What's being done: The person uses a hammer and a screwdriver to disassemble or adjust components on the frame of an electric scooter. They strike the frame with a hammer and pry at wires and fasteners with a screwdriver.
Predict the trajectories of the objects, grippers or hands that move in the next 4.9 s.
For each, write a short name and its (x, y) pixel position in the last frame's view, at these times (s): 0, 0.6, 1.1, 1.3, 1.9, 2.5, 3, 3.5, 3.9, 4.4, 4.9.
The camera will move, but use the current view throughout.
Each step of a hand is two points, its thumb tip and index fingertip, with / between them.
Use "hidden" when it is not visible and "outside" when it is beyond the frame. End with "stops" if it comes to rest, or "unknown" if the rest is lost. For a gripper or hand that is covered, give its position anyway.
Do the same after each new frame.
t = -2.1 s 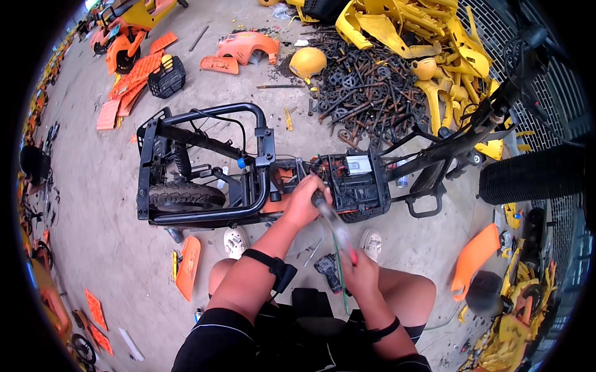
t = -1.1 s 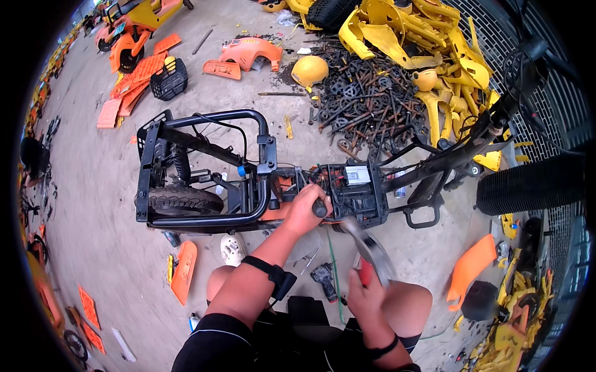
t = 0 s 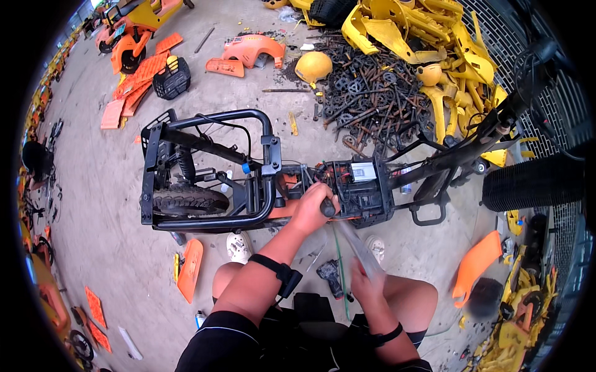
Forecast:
red-handled claw hammer: (363, 260) (348, 251) (384, 299) (378, 270) (401, 280) (399, 288) (379, 252) (386, 277) (371, 255) (377, 197) (369, 192)
left hand: (336, 198)/(329, 197) (333, 197)/(326, 198) (333, 195)/(326, 195) (332, 194)/(323, 193) (334, 193)/(326, 192) (336, 191)/(327, 190) (335, 195)/(327, 193) (335, 196)/(327, 195) (334, 195)/(327, 195) (338, 201)/(329, 200) (342, 212)/(339, 205)
right hand: (351, 266)/(358, 269) (350, 262)/(356, 266) (358, 267)/(363, 275) (356, 268)/(361, 273) (378, 265)/(373, 275) (361, 267)/(369, 271) (363, 258)/(368, 261) (359, 258)/(362, 268) (356, 257)/(360, 261) (376, 212)/(381, 216) (368, 200)/(379, 194)

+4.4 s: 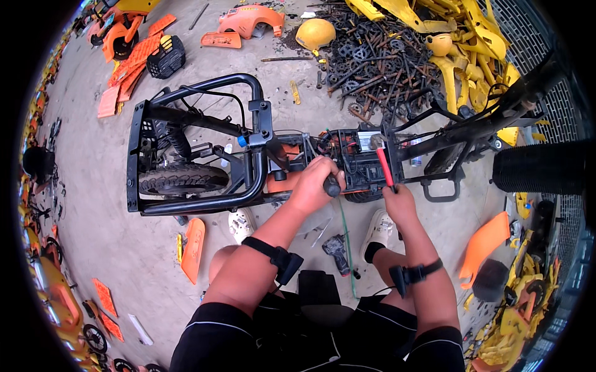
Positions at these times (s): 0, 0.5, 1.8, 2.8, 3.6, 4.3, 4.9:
long black-handled screwdriver: (329, 181) (333, 189) (318, 201) (333, 183) (326, 171) (331, 174) (332, 172)
stripped black electric scooter frame: (304, 160) (304, 160) (304, 160) (304, 167) stops
left hand: (342, 174)/(333, 174) (348, 187)/(343, 179) (242, 155)/(230, 137) (260, 160)/(240, 147) (270, 155)/(248, 166) (270, 157)/(250, 170) (272, 158)/(252, 172)
right hand: (384, 186)/(390, 190) (376, 173)/(388, 166) (315, 218)/(317, 224) (339, 199)/(346, 191) (329, 178)/(329, 164) (334, 174)/(329, 166) (333, 165)/(329, 166)

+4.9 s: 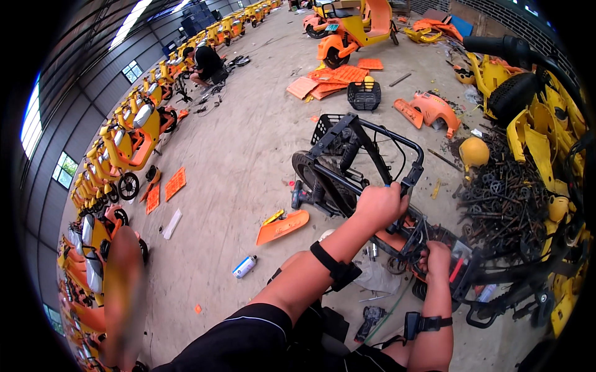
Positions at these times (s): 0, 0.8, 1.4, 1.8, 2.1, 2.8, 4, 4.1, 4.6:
long black-handled screwdriver: (426, 246) (424, 240) (429, 235) (427, 240) (425, 241) (442, 243) (430, 235) (430, 235) (438, 237)
stripped black electric scooter frame: (412, 237) (409, 233) (408, 236) (409, 240) (415, 239) (427, 238) (419, 235) (418, 235) (425, 236)
right hand: (430, 242)/(427, 242) (425, 241)/(422, 243) (431, 237)/(428, 239) (429, 244)/(430, 237) (427, 250)/(425, 238) (438, 258)/(442, 257) (421, 247)/(430, 246) (423, 247)/(430, 246) (436, 249)/(440, 243)

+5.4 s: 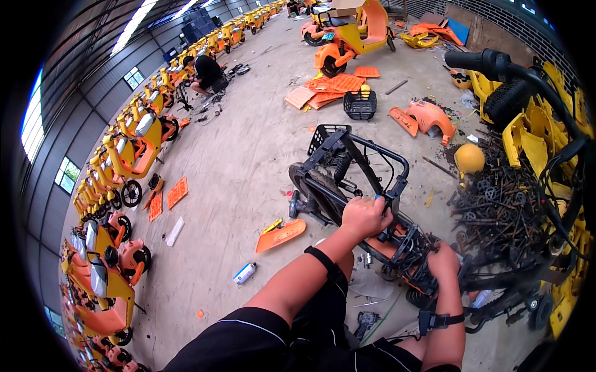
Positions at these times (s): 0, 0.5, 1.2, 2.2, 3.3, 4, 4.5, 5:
long black-handled screwdriver: (432, 246) (424, 246) (423, 245) (430, 262) (421, 253) (412, 254) (413, 259) (414, 252)
stripped black electric scooter frame: (403, 248) (405, 247) (393, 244) (398, 256) (390, 250) (380, 247) stops
left hand: (387, 209)/(378, 208) (385, 208)/(377, 206) (390, 219)/(380, 218) (384, 215)/(375, 211) (386, 218)/(378, 216) (387, 219)/(383, 219) stops
right hand: (433, 254)/(437, 247) (424, 257)/(429, 252) (425, 257)/(431, 253) (430, 270)/(436, 264) (422, 260)/(429, 254) (412, 259)/(416, 256) (412, 265)/(417, 260) (413, 258)/(421, 253)

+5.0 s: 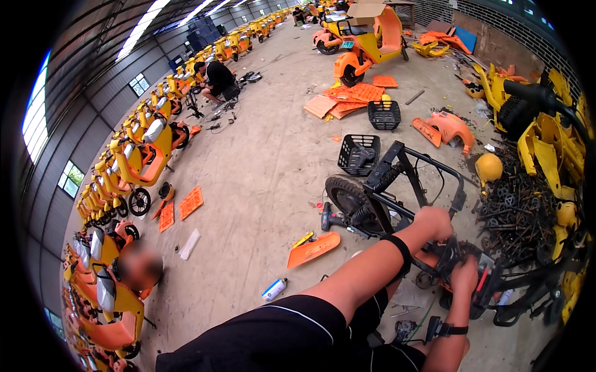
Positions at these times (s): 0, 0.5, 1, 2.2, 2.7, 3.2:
long black-handled screwdriver: (461, 259) (469, 253) (477, 255) (461, 263) (473, 250) hidden
right hand: (461, 264)/(467, 259) (467, 259)/(475, 250) (476, 262)/(482, 252) (459, 267)/(465, 259) (469, 251)/(476, 244) (481, 279)/(478, 279)

